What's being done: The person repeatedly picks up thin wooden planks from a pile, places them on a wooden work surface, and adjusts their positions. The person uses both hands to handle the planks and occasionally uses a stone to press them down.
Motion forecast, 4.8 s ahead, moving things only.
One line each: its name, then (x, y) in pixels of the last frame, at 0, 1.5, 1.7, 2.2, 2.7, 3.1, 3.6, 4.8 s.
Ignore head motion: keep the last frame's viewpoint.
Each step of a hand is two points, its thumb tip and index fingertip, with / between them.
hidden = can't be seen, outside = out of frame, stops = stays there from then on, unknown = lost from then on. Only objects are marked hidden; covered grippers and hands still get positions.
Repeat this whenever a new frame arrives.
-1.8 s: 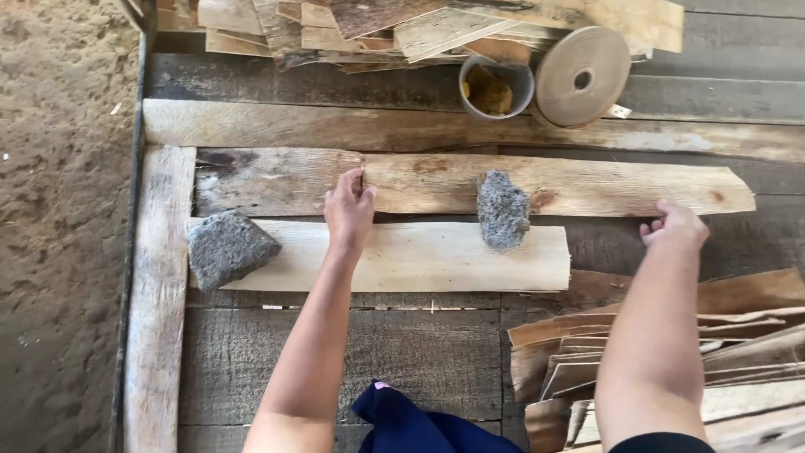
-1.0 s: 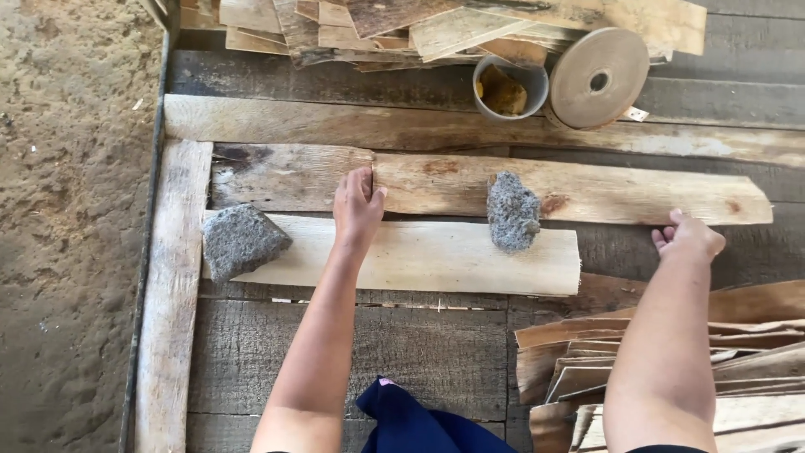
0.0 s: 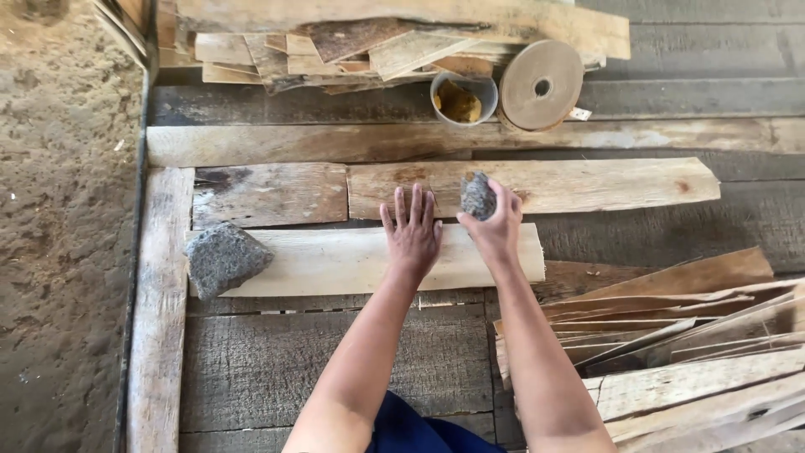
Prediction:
oval speckled gray stone: (478, 198) (428, 345) stops
angular gray stone: (225, 258) (242, 276) (331, 342) (323, 363) stops
wide cream veneer plank: (369, 260) (369, 260) (369, 260) (375, 255) (510, 221) (508, 187) (562, 237) outside
long tan plank with brown knots: (535, 186) (535, 186) (535, 186) (535, 186) (535, 186) (535, 186) outside outside
left hand: (440, 223)/(430, 195) (284, 289)/(220, 266) (368, 371)/(320, 327) (345, 310)/(338, 303) (406, 239)/(408, 243) (397, 204)/(391, 217) (433, 260)/(431, 244) (571, 379)/(572, 372)
right hand: (459, 222)/(489, 184) (443, 295)/(417, 245) (426, 292)/(410, 242) (537, 235)/(550, 216) (707, 198)/(780, 173) (522, 244)/(537, 227) (523, 246)/(534, 230) (676, 373)/(666, 355)

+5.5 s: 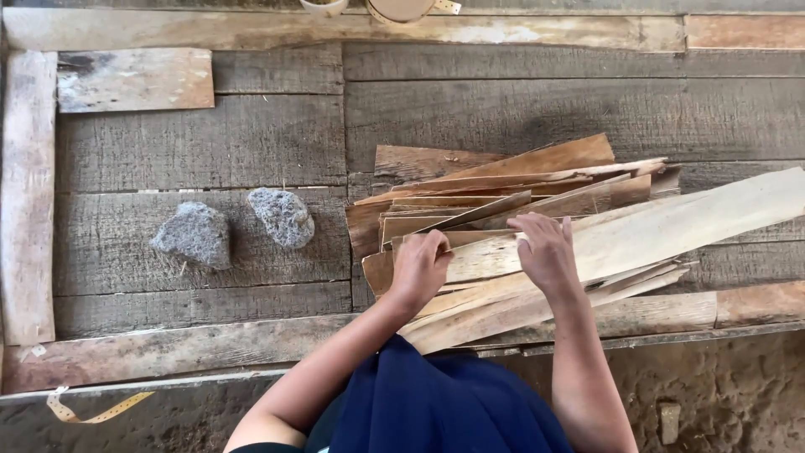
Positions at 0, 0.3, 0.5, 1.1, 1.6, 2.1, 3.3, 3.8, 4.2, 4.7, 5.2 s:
short speckled beige plank: (488, 258) (479, 224) (430, 183) (374, 92) (326, 75) (318, 71) (329, 85) (322, 78) stops
tan plank with gray stained end: hidden hidden hidden hidden hidden hidden hidden hidden (496, 202) (476, 174) (522, 69)
left hand: (451, 257)/(445, 251) (399, 176)/(403, 173) (298, 130)/(294, 125) (236, 120)/(237, 110) (220, 77)/(206, 51) (235, 85)/(212, 55) (238, 91)/(226, 61) (279, 93)/(278, 79) (392, 220)/(390, 209) (342, 152)/(359, 149) (316, 129)/(332, 136)
right hand: (520, 245)/(507, 221) (577, 229)/(576, 182) (552, 185)/(572, 162) (467, 105)/(468, 89) (429, 83)/(431, 71) (410, 74)/(422, 63) (421, 95)/(435, 75) (452, 148)/(448, 138) (478, 213)/(474, 205) (485, 208)/(481, 193) (545, 158)/(526, 137)

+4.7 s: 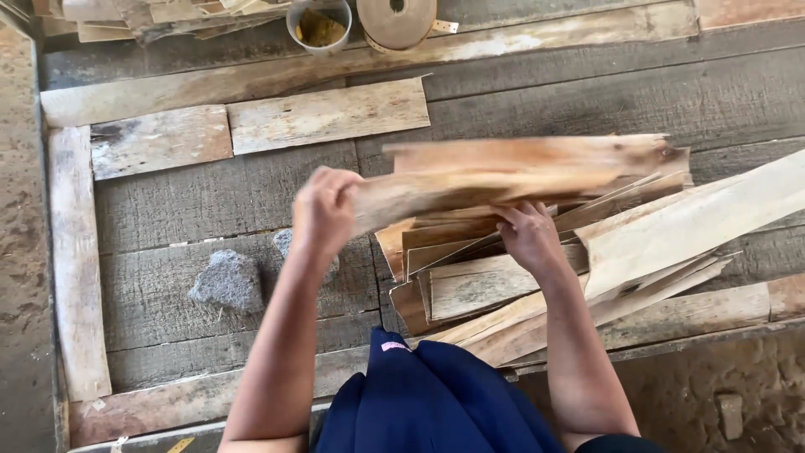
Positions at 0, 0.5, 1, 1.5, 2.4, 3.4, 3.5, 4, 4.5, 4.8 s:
tan plank with gray stained end: (484, 193) (516, 92) (528, 136) (556, 86) (529, 240) stops
reddish plank with dark knot: (528, 157) (528, 157) (528, 157) (528, 157) (546, 94) (568, 67) (568, 70) (559, 75) (559, 75) (567, 71)
left hand: (348, 193)/(364, 188) (319, 182)/(334, 186) (393, 208)/(370, 173) (406, 146)/(407, 119) (395, 122)/(398, 106) (418, 107)/(413, 77) (434, 103)/(421, 75) (441, 106)/(433, 81) (441, 103)/(434, 81) (444, 102)/(424, 68)
right hand: (497, 225)/(492, 211) (550, 178)/(529, 158) (541, 142)/(540, 137) (574, 91)/(573, 94) (547, 272)/(539, 303) (546, 96)/(565, 94) (543, 99)/(561, 96) (544, 97)/(553, 106) (545, 99)/(552, 107) (558, 93)/(568, 95)

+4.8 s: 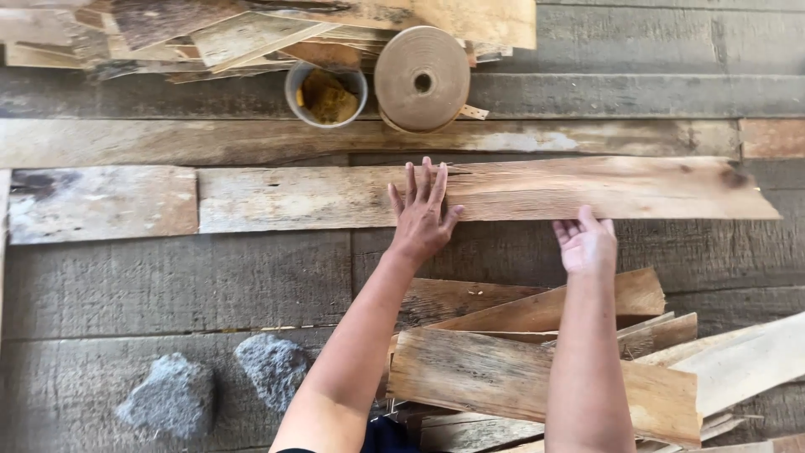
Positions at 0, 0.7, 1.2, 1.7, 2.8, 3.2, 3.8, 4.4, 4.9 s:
oval speckled gray stone: (273, 369) (273, 369) (273, 369) (273, 369) (273, 369) (273, 369) (273, 369) (269, 362) (258, 329)
reddish plank with dark knot: (601, 189) (350, 260) (241, 270) (263, 265) (238, 273) (230, 273) (211, 274) (190, 277) (199, 274)
left hand: (462, 208)/(444, 165) (113, 299)/(107, 277) (56, 311)/outside (116, 281)/(100, 247) (107, 274)/(88, 244) (104, 275)/(90, 246) (106, 272)/(84, 244) (113, 268)/(91, 240) (122, 267)/(98, 239)
right hand: (585, 206)/(595, 207) (514, 248)/(507, 255) (394, 261)/(398, 248) (399, 265)/(401, 263) (378, 282)/(382, 279) (372, 283)/(375, 280) (349, 288)/(349, 289) (255, 397)/(265, 327) (256, 353)/(252, 298)

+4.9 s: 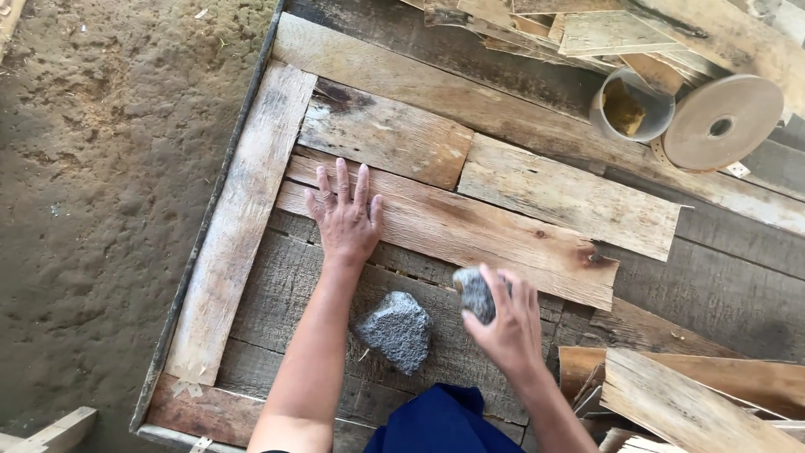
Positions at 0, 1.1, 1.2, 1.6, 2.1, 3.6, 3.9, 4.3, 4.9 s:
oval speckled gray stone: (478, 296) (484, 230) stops
tan plank with gray stained end: (704, 409) (704, 409) (704, 409) (704, 409) (704, 409) outside (642, 449) outside outside
left hand: (380, 197)/(363, 164) (380, 198)/(360, 169) (381, 198)/(361, 168) (380, 200)/(359, 169) (394, 217)/(374, 183) (552, 381)/(548, 360) (525, 356)/(524, 337) (648, 411)/(646, 389) outside
right hand: (467, 316)/(489, 266) (577, 284)/(602, 272) (578, 285)/(604, 271) (579, 282)/(603, 268) (585, 297)/(606, 279) outside outside outside outside

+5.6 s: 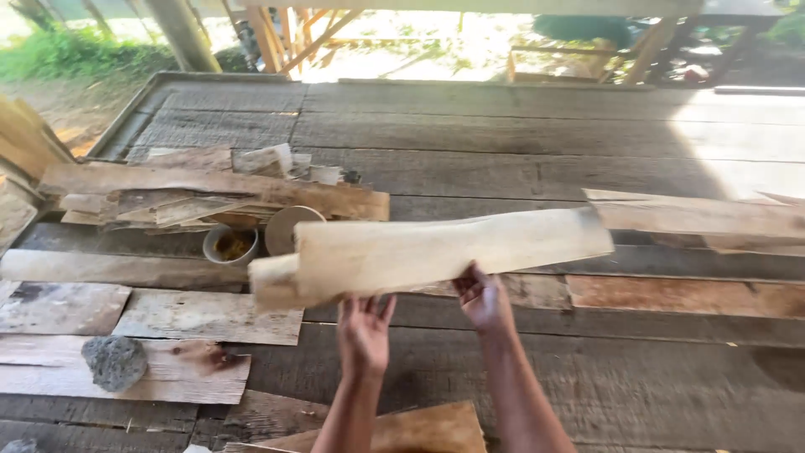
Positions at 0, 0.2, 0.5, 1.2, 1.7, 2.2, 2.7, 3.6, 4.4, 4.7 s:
wide cream veneer plank: (453, 250) (471, 222) (505, 214) (510, 216) stops
long tan plank with brown knots: (277, 282) (320, 232) (466, 231) (481, 228) stops
orange-brown veneer plank: (409, 430) (409, 430) (409, 430) (409, 430) (392, 418) (418, 406) (476, 372) (433, 381) (444, 378) (444, 380)
left hand: (351, 294)/(355, 288) (374, 244)/(378, 235) (442, 239)/(438, 239) outside/(353, 449) outside outside (319, 430)/(316, 417) (359, 397)/(374, 399) (384, 400)/(375, 382) (385, 408)/(377, 384)
right hand: (475, 264)/(472, 262) (487, 241)/(482, 243) (514, 231)/(512, 236) (477, 444)/(474, 435) (462, 412)/(485, 373) (534, 402)/(541, 393) (634, 435)/(637, 419) (565, 415)/(575, 397) (506, 397)/(510, 376) (504, 400)/(509, 378)

